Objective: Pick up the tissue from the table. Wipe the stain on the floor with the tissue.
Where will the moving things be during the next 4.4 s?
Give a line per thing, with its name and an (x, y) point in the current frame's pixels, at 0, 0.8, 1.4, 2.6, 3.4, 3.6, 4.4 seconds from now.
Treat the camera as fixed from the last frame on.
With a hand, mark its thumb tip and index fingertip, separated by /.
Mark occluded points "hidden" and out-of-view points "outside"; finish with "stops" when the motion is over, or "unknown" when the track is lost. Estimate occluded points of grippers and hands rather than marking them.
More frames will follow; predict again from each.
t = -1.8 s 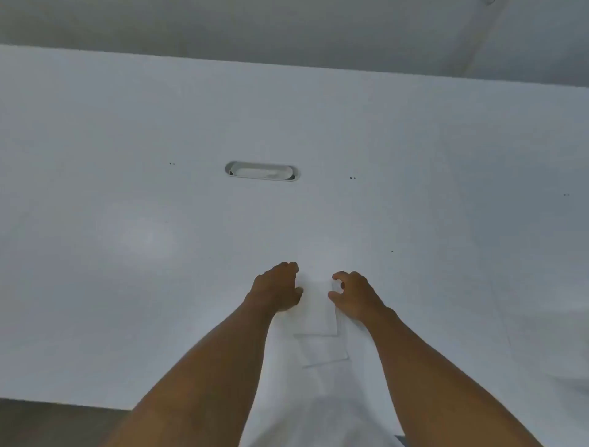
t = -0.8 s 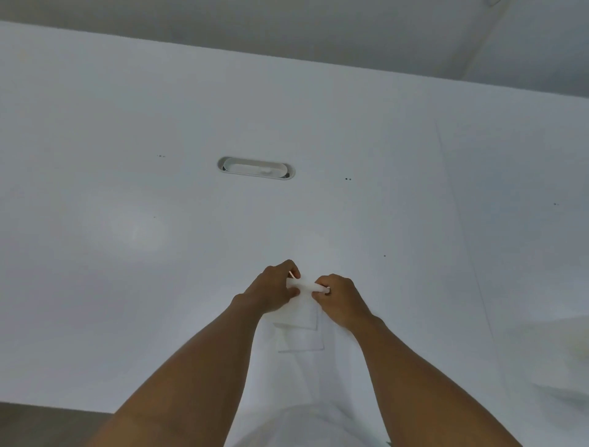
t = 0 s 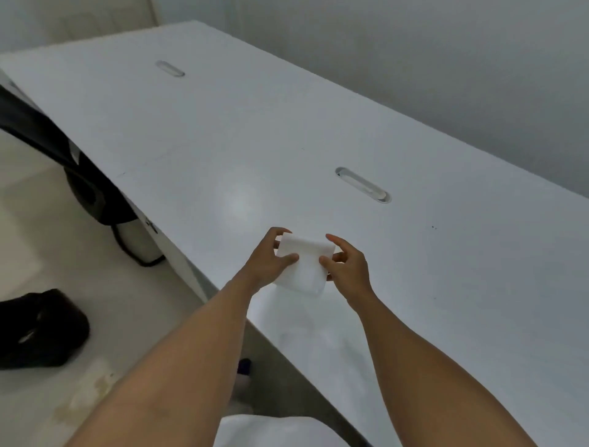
white paper tissue: (304, 264) (71, 349) outside (113, 388) (127, 389) stops
left hand: (296, 254)/(291, 235) (47, 344)/(39, 323) outside (109, 395)/(93, 385) (120, 399)/(114, 389) (120, 406)/(115, 396) (114, 413)/(95, 411)
right hand: (323, 260)/(326, 235) (87, 316)/(85, 288) outside (119, 379)/(109, 377) (128, 390)/(124, 377) (131, 394)/(125, 384) (126, 398)/(121, 381)

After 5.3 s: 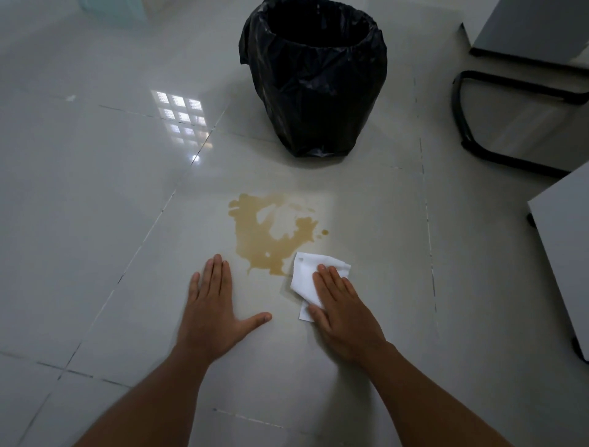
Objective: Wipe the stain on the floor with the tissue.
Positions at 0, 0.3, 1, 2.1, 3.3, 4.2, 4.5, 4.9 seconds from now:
white paper tissue: (318, 281) (315, 282) (308, 271) (332, 236) (324, 224) (321, 221) (315, 222) (301, 228)
left hand: (268, 312)/(222, 263) (268, 311)/(223, 265) (267, 311)/(223, 265) (251, 305)/(211, 251) (252, 314)/(212, 254) stops
right hand: (312, 304)/(317, 271) (312, 294)/(308, 271) (318, 292)/(306, 271) (328, 244)/(333, 225) (319, 233)/(320, 216) (317, 229)/(314, 211) (310, 231)/(307, 215) (294, 238)/(290, 223)

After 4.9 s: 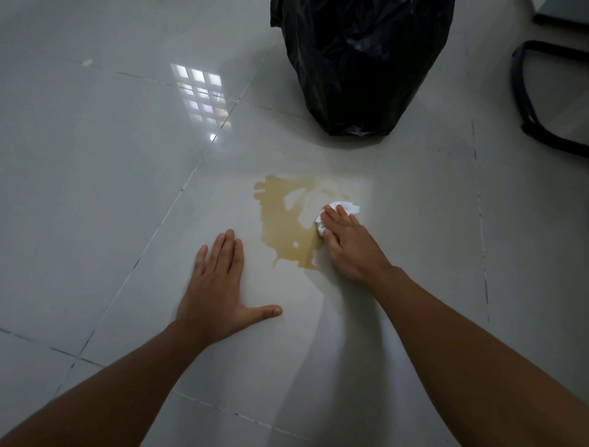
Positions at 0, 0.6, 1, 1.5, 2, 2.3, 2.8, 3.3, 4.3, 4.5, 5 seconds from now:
white paper tissue: (335, 217) (325, 228) (322, 242) (323, 251) (323, 273) (312, 275) (285, 263) (277, 260) (314, 309) (319, 311) (306, 299)
left hand: (280, 307)/(237, 240) (279, 306)/(237, 241) (278, 305)/(236, 240) (278, 304)/(236, 239) (273, 307)/(235, 238) (272, 307)/(236, 239) (271, 306)/(236, 240) (274, 312)/(237, 239) (268, 322)/(234, 240) (267, 320)/(235, 239) (267, 314)/(233, 240)
right hand: (327, 228)/(322, 210) (319, 243)/(312, 222) (318, 256)/(307, 238) (336, 263)/(320, 250) (327, 280)/(308, 249) (307, 279)/(304, 254) (282, 260)/(300, 248) (281, 251)/(274, 245) (323, 306)/(319, 296) (327, 306)/(323, 298) (304, 292)/(305, 289)

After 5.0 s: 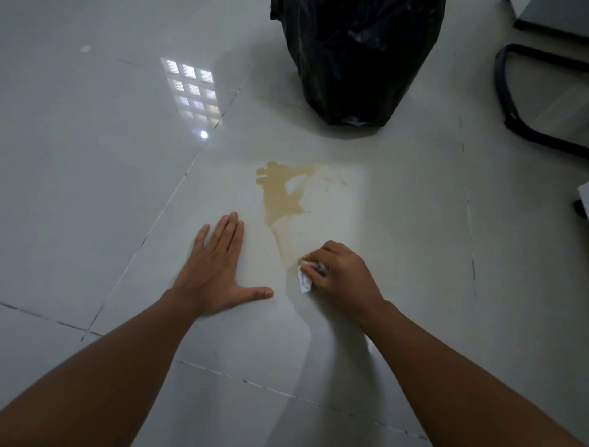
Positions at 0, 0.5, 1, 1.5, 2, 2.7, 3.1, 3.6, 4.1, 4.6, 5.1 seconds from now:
white paper tissue: (309, 275) (305, 269) (289, 247) (286, 250) (341, 224) (352, 286) (342, 291) (310, 267) (277, 253) (275, 241) (260, 192)
left hand: (273, 288)/(238, 220) (272, 279)/(236, 203) (269, 268)/(235, 200) (269, 265)/(236, 200) (269, 265)/(236, 200) (268, 265)/(234, 202) (268, 265)/(235, 204) (264, 275)/(236, 199) (258, 260)/(240, 194) (258, 253)/(229, 191) (258, 249)/(229, 191)
right hand: (307, 268)/(308, 265) (305, 266)/(304, 261) (281, 241)/(285, 236) (286, 258)/(282, 244) (342, 224)/(338, 219) (356, 291)/(347, 285) (344, 297)/(339, 293) (304, 264)/(298, 258) (269, 253)/(276, 246) (274, 236)/(272, 237) (263, 187)/(266, 196)

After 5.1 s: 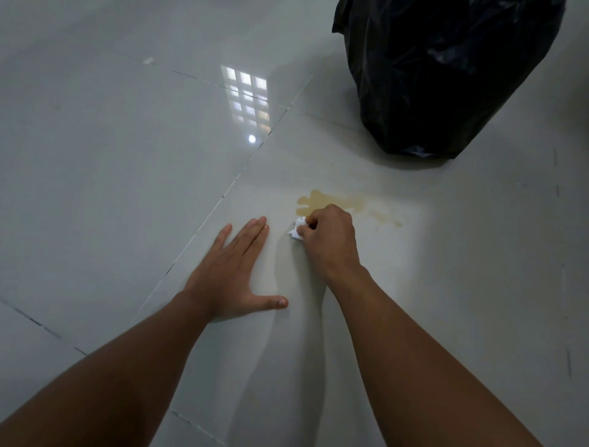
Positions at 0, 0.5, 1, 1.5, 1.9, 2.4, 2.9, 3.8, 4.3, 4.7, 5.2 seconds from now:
white paper tissue: (299, 229) (297, 205) (303, 196) (358, 221) (404, 214) (328, 227) (372, 209) (396, 227) (347, 199) (320, 209) (319, 260)
left hand: (288, 299)/(265, 224) (288, 297)/(266, 226) (286, 294)/(266, 226) (285, 293)/(267, 227) (285, 291)/(266, 226) (284, 290)/(264, 227) stops
right hand: (303, 223)/(305, 233) (302, 199)/(303, 202) (313, 195)/(304, 194) (364, 213)/(360, 211) (401, 204)/(411, 215) (327, 220)/(334, 232) (379, 207)/(378, 206) (395, 221)/(397, 238) (347, 197)/(345, 207) (324, 207)/(318, 203) (319, 256)/(316, 250)

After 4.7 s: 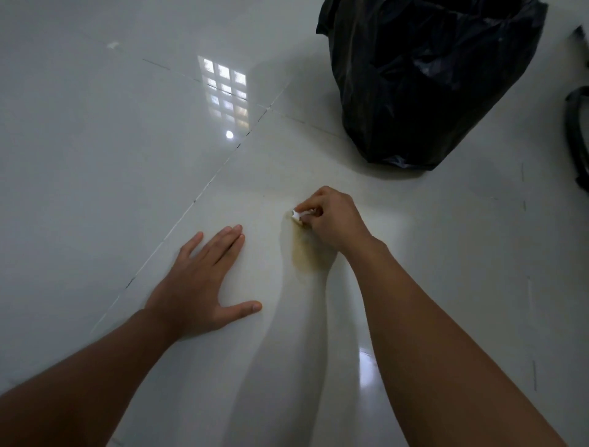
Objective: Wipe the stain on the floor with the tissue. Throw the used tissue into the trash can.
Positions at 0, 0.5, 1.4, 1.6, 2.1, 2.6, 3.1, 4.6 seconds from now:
white paper tissue: (299, 216) (297, 271) (295, 258) (293, 256) (339, 247) (299, 272) (301, 252) (324, 293)
left hand: (259, 302)/(242, 236) (259, 300)/(242, 234) (257, 300)/(240, 233) (257, 299)/(240, 232) (257, 298)/(239, 232) (258, 299)/(240, 233) (258, 298)/(239, 233) (319, 285)/(321, 287)
right hand: (303, 214)/(296, 209) (297, 266)/(294, 260) (294, 253)/(293, 255) (311, 270)/(293, 255) (340, 247)/(340, 247) (310, 275)/(302, 269) (307, 253)/(302, 249) (328, 279)/(328, 271)

